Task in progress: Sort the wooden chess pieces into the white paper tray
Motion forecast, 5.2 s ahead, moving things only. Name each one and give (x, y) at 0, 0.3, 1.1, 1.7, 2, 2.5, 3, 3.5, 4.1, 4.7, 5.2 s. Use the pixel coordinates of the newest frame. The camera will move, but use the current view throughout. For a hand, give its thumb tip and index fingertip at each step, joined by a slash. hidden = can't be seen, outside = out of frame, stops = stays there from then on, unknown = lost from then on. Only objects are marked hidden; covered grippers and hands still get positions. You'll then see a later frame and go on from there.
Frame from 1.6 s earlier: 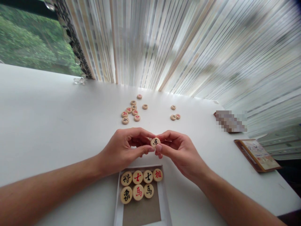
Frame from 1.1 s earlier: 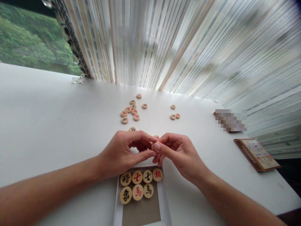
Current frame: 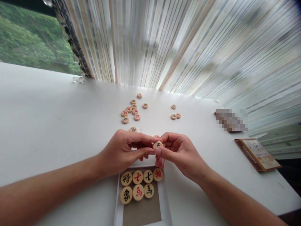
round wooden chess piece with black horse character: (158, 147) (156, 146) (155, 140) (155, 142) (157, 148) (156, 146) (157, 150) (157, 149) (155, 145) (161, 150) (158, 190)
left hand: (156, 152)/(160, 146) (156, 153)/(161, 145) (154, 145)/(154, 138) (156, 149)/(158, 139) (155, 154)/(160, 144) (156, 153)/(159, 143) (156, 155)/(162, 146) (157, 155)/(162, 147) (153, 146)/(155, 145) (147, 145)/(155, 143) (145, 142)/(154, 142)
right hand: (153, 158)/(157, 150) (154, 148)/(154, 151) (156, 148)/(154, 139) (155, 144)/(152, 153) (149, 158)/(154, 156) (156, 146)/(156, 157) (151, 152)/(157, 163) (156, 148)/(155, 162) (156, 150)/(150, 143) (156, 159)/(158, 150) (161, 198)/(158, 190)

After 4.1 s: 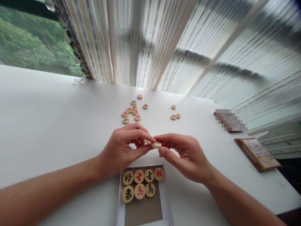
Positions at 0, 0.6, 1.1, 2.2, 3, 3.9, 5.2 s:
round wooden chess piece with black horse character: (156, 145) (162, 150) (159, 189) (151, 189) stops
left hand: (154, 145)/(156, 145) (148, 144)/(156, 142) (146, 141)/(155, 141) (145, 142)/(154, 143) (121, 106)/(114, 118) (133, 121)/(120, 130) (125, 112)/(125, 112)
right hand: (157, 149)/(151, 143) (157, 158)/(159, 150) (162, 197)/(160, 189) (152, 194)/(152, 193) (157, 110)/(159, 117) (159, 111)/(158, 123) (163, 107)/(159, 117)

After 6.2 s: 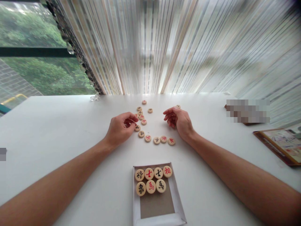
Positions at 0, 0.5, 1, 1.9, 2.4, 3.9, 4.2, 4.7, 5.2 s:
round wooden chess piece with red chariot character: (164, 139) (164, 139) (164, 139) (164, 139) (164, 139) (151, 131) stops
left hand: (135, 124)/(137, 122) (142, 128)/(143, 123) (140, 126)/(143, 124) (139, 126)/(145, 126) (139, 126)/(145, 126) (153, 131)/(147, 135) (154, 132)/(147, 135) (154, 132)/(149, 130) (154, 132)/(149, 133)
right hand: (171, 105)/(165, 114) (173, 101)/(165, 114) (172, 102)/(164, 115) (174, 147)/(173, 139) (174, 146)/(174, 139) (149, 133)/(149, 131) (150, 133)/(149, 131) (150, 134)/(150, 130) (148, 135)/(150, 133)

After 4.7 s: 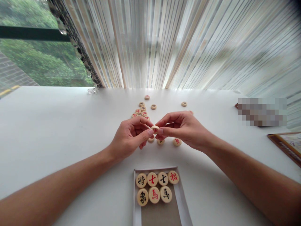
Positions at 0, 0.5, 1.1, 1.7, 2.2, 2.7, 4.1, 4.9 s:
left hand: (160, 132)/(154, 129) (161, 132)/(154, 132) (161, 132)/(153, 134) (155, 129)/(151, 123) (156, 129)/(154, 122) (158, 130)/(153, 124) (160, 129)/(154, 122) (164, 138)/(161, 129)
right hand: (156, 135)/(155, 129) (154, 136)/(155, 132) (154, 136)/(156, 132) (157, 127)/(154, 123) (156, 123)/(152, 124) (152, 132)/(150, 122) (153, 128)/(151, 120) (152, 131)/(158, 133)

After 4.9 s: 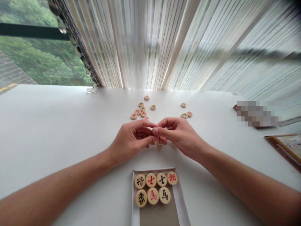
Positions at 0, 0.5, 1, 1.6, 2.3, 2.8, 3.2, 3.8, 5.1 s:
left hand: (163, 139)/(160, 130) (161, 139)/(158, 130) (160, 137)/(158, 125) (161, 141)/(161, 130) (160, 138)/(158, 127) (159, 132)/(151, 123) (159, 132)/(153, 124) (161, 137)/(157, 124) (160, 139)/(162, 130)
right hand: (151, 132)/(157, 134) (152, 132)/(156, 134) (153, 136)/(152, 129) (151, 135)/(157, 135) (154, 138)/(151, 131) (153, 141)/(153, 123) (153, 139)/(152, 125) (152, 127)/(159, 138) (148, 139)/(158, 139)

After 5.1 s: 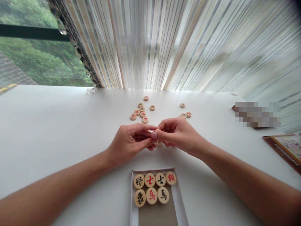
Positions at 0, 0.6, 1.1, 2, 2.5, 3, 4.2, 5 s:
round wooden chess piece with red chariot character: (156, 133) (156, 133) (155, 132) (155, 132) (155, 130) (155, 134) (173, 147) (176, 206)
left hand: (158, 139)/(161, 130) (160, 142)/(162, 130) (160, 141)/(161, 128) (161, 140)/(160, 129) (160, 140)/(156, 127) (153, 137)/(154, 135) stops
right hand: (147, 139)/(157, 139) (150, 138)/(158, 140) (155, 136)/(156, 138) (158, 137)/(157, 136) (153, 137)/(155, 136) (153, 142)/(149, 135) (174, 153)/(173, 148) (182, 213)/(173, 209)

